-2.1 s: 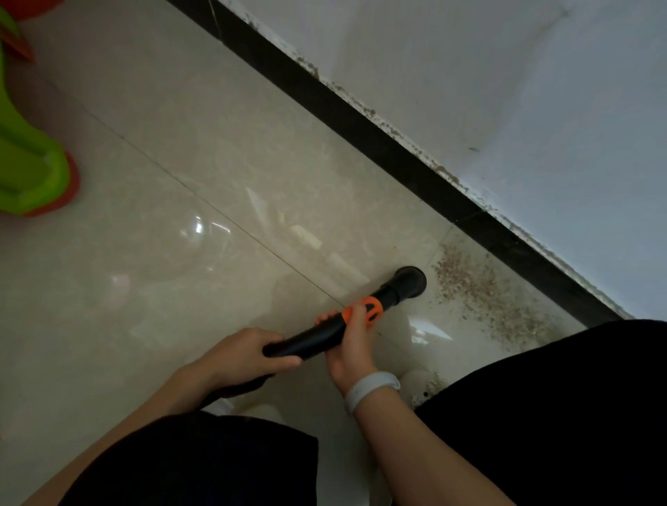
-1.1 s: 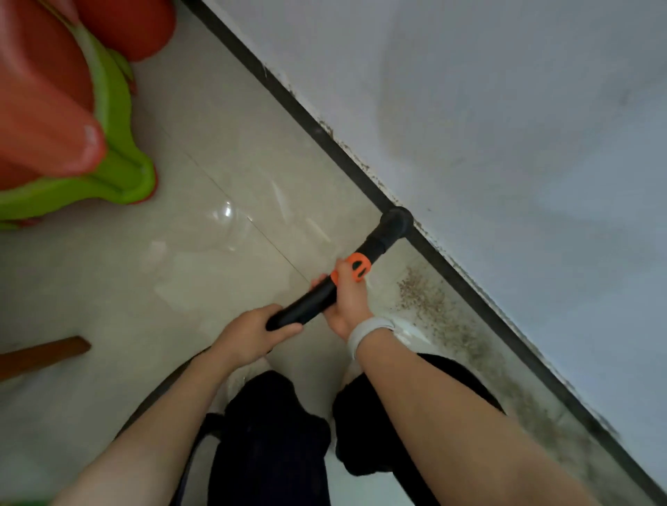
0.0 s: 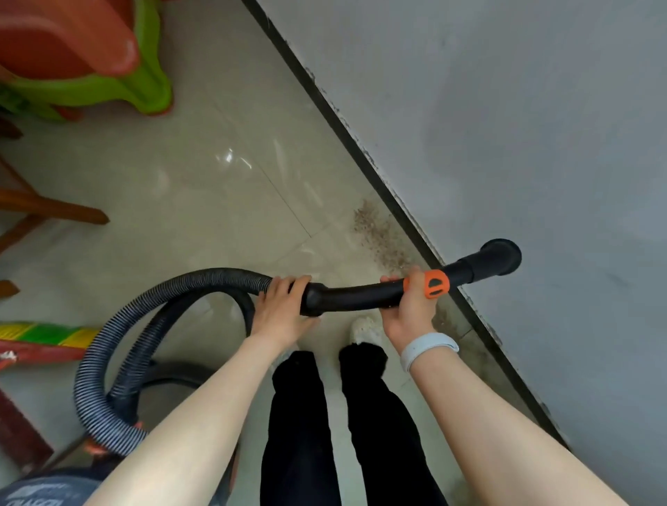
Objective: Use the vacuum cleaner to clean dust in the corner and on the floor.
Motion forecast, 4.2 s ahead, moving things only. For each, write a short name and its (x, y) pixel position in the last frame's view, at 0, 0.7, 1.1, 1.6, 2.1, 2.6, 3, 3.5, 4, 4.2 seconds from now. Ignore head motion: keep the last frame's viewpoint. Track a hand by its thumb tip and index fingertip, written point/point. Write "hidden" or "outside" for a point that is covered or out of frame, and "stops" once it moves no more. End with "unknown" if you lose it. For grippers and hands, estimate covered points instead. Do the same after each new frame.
black vacuum hose wand with orange collar and round brush nozzle: (406, 290) (355, 268) (321, 222) (335, 213) (352, 241) (364, 259) (353, 238) (314, 266) (303, 267) (304, 268)
left hand: (319, 312)/(307, 273) (323, 300)/(313, 294) (307, 251)/(291, 250) (317, 241)/(308, 235) (328, 266)/(323, 259) (338, 279)/(332, 268) (336, 262)/(325, 253) (309, 302)/(299, 299) (299, 295)/(289, 296) (302, 299)/(289, 301)
right hand: (402, 268)/(401, 274) (348, 255)/(344, 258) (313, 216)/(312, 219) (327, 204)/(326, 208) (345, 230)/(343, 235) (360, 249)/(356, 251) (349, 227)/(345, 230) (303, 263)/(307, 267) (293, 262)/(296, 266) (298, 241)/(300, 250)

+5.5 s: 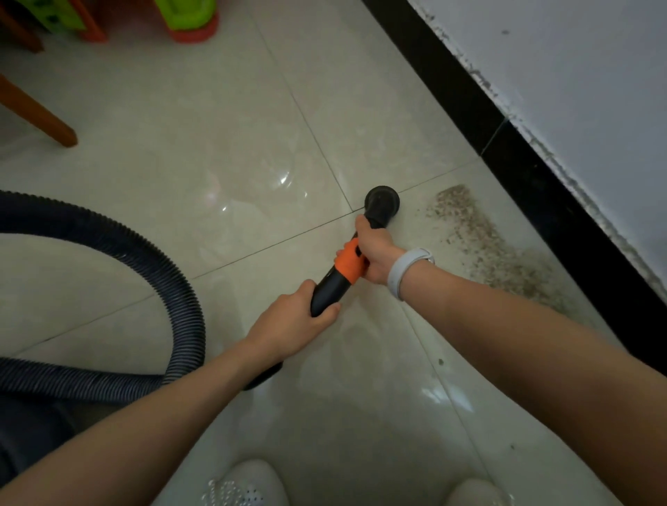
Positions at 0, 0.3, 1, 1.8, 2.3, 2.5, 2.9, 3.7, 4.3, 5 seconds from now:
black vacuum hose wand with orange collar and round brush nozzle: (350, 262) (304, 259) (325, 302) (372, 261) (397, 236) (371, 247) (407, 199) (374, 259) (423, 244) (373, 283)
left hand: (338, 304)/(317, 306) (303, 301)/(285, 308) (311, 342)/(292, 337) (355, 289)/(331, 290) (384, 259)/(359, 262) (367, 271)/(337, 273) (397, 216)/(380, 231) (359, 282)/(339, 293) (409, 264)/(386, 276) (350, 303)/(330, 311)
right hand: (352, 219)/(346, 239) (295, 217)/(298, 238) (328, 252)/(327, 272) (387, 221)/(379, 243) (416, 197)/(405, 220) (394, 211)/(385, 233) (424, 172)/(414, 189) (398, 224)/(383, 243) (449, 210)/(425, 231) (406, 248)/(388, 270)

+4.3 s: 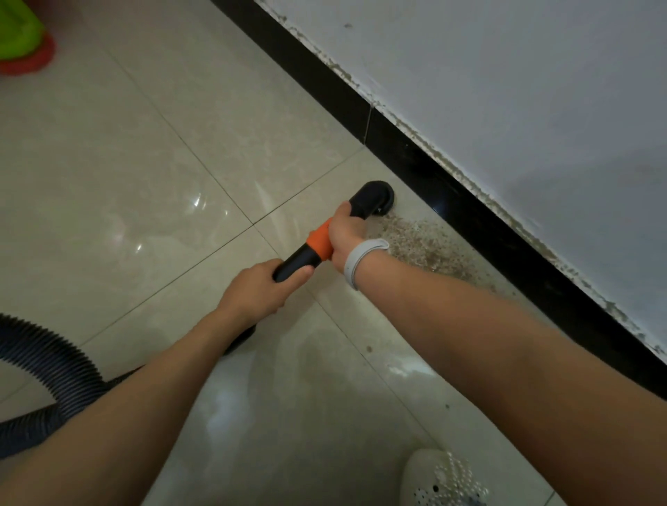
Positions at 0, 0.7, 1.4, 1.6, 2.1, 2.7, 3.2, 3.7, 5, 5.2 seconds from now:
black vacuum hose wand with orange collar and round brush nozzle: (323, 241) (284, 293) (325, 271) (306, 300) (357, 260) (383, 278) (419, 304) (308, 281) (367, 328) (357, 349)
left hand: (309, 266)/(292, 283) (261, 320)/(242, 336) (306, 295)/(284, 313) (283, 324)/(260, 339) (346, 281)/(321, 299) (367, 300)/(341, 310) (407, 322)/(374, 331) (286, 301)/(264, 320) (335, 346)/(306, 346) (322, 371)/(296, 359)
right hand: (340, 203)/(328, 227) (310, 249)/(302, 274) (350, 233)/(338, 255) (333, 261)/(325, 283) (380, 224)/(370, 245) (406, 243)/(389, 262) (447, 274)/(431, 290) (336, 247)/(331, 262) (395, 299)/(383, 311) (390, 323)/(376, 331)

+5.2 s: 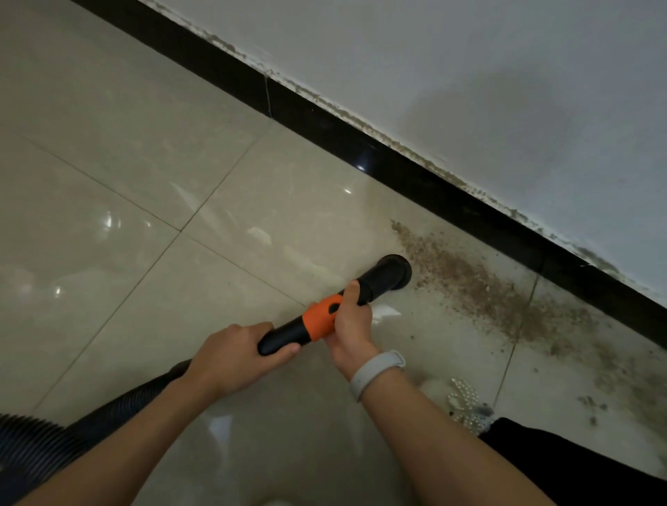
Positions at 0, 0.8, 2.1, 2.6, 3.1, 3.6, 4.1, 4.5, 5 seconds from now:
black vacuum hose wand with orange collar and round brush nozzle: (322, 317) (215, 333) (93, 393) (160, 381) (261, 369) (305, 380) (320, 365) (378, 382) (362, 425)
left hand: (295, 349)/(268, 347) (202, 361)/(183, 351) (120, 387)/(89, 393) (181, 384)/(155, 383) (274, 378)/(250, 370) (328, 392)/(299, 381) (345, 369)/(319, 368) (399, 387)/(373, 369) (388, 450)/(354, 428)
right hand: (345, 285)/(336, 295) (245, 288)/(249, 300) (257, 348)/(257, 304) (292, 356)/(287, 318) (349, 372)/(346, 362) (372, 337)/(360, 352) (369, 310)/(366, 326) (425, 332)/(413, 347) (429, 386)/(415, 401)

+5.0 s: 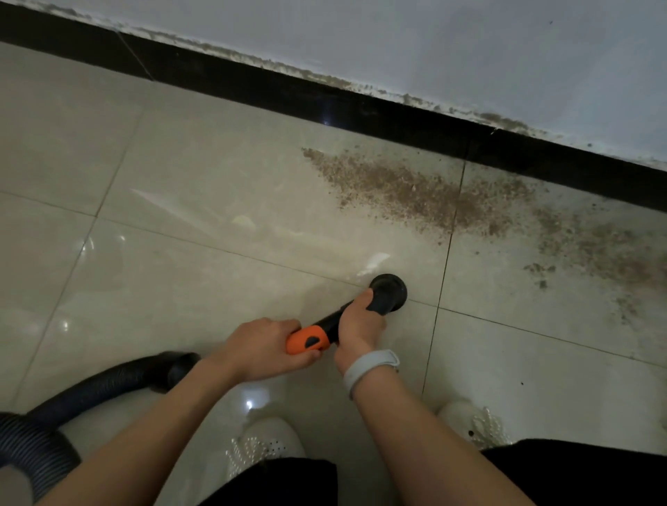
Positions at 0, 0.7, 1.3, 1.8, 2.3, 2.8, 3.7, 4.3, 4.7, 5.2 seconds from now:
black vacuum hose wand with orange collar and round brush nozzle: (307, 341) (206, 335) (279, 278) (258, 226) (268, 219) (313, 221) (327, 206) (379, 216) (416, 222) (402, 236)
left hand: (323, 352)/(297, 344) (223, 336)/(198, 343) (257, 316)/(231, 320) (241, 269)/(226, 285) (250, 274)/(232, 290) (288, 289)/(272, 297) (306, 275)/(293, 283) (346, 277)/(328, 282) (380, 277)/(357, 281) (361, 295)/(344, 294)
right hand: (367, 292)/(366, 312) (261, 269)/(276, 293) (292, 234)/(300, 245) (250, 200)/(259, 215) (251, 200)/(254, 211) (302, 200)/(303, 213) (315, 187)/(327, 202) (364, 198)/(363, 211) (402, 198)/(402, 212) (389, 217)/(387, 229)

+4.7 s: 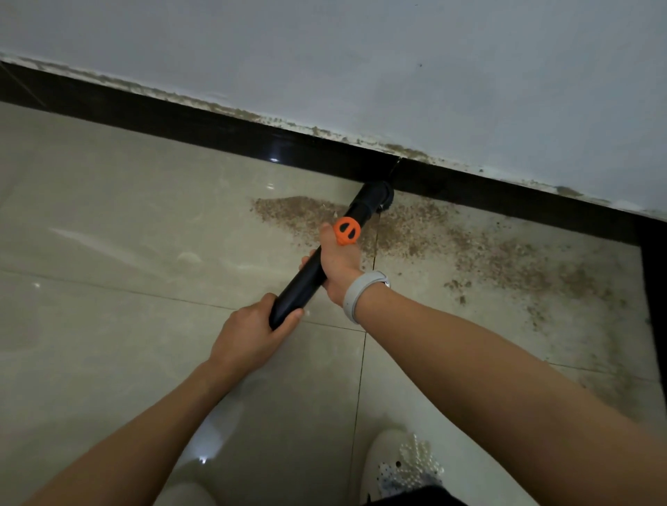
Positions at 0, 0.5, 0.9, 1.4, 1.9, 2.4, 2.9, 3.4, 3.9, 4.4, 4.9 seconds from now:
black vacuum hose wand with orange collar and round brush nozzle: (333, 248) (321, 262) (293, 238) (185, 257) (186, 271) (149, 236) (202, 273) (230, 255) (278, 254) (301, 276) (254, 281)
left hand: (299, 307)/(278, 313) (279, 328)/(263, 328) (259, 310)/(236, 309) (173, 308)/(156, 330) (175, 321)/(160, 343) (144, 281)/(134, 307) (186, 324)/(169, 342) (220, 302)/(203, 320) (260, 297)/(236, 310) (281, 319)/(255, 329) (235, 327)/(209, 341)
right hand: (318, 225)/(323, 238) (305, 244)/(308, 256) (290, 212)/(290, 229) (172, 230)/(184, 246) (176, 243)/(182, 261) (129, 207)/(139, 229) (196, 240)/(202, 260) (220, 223)/(228, 242) (276, 226)/(277, 243) (301, 248)/(300, 265) (252, 249)/(254, 268)

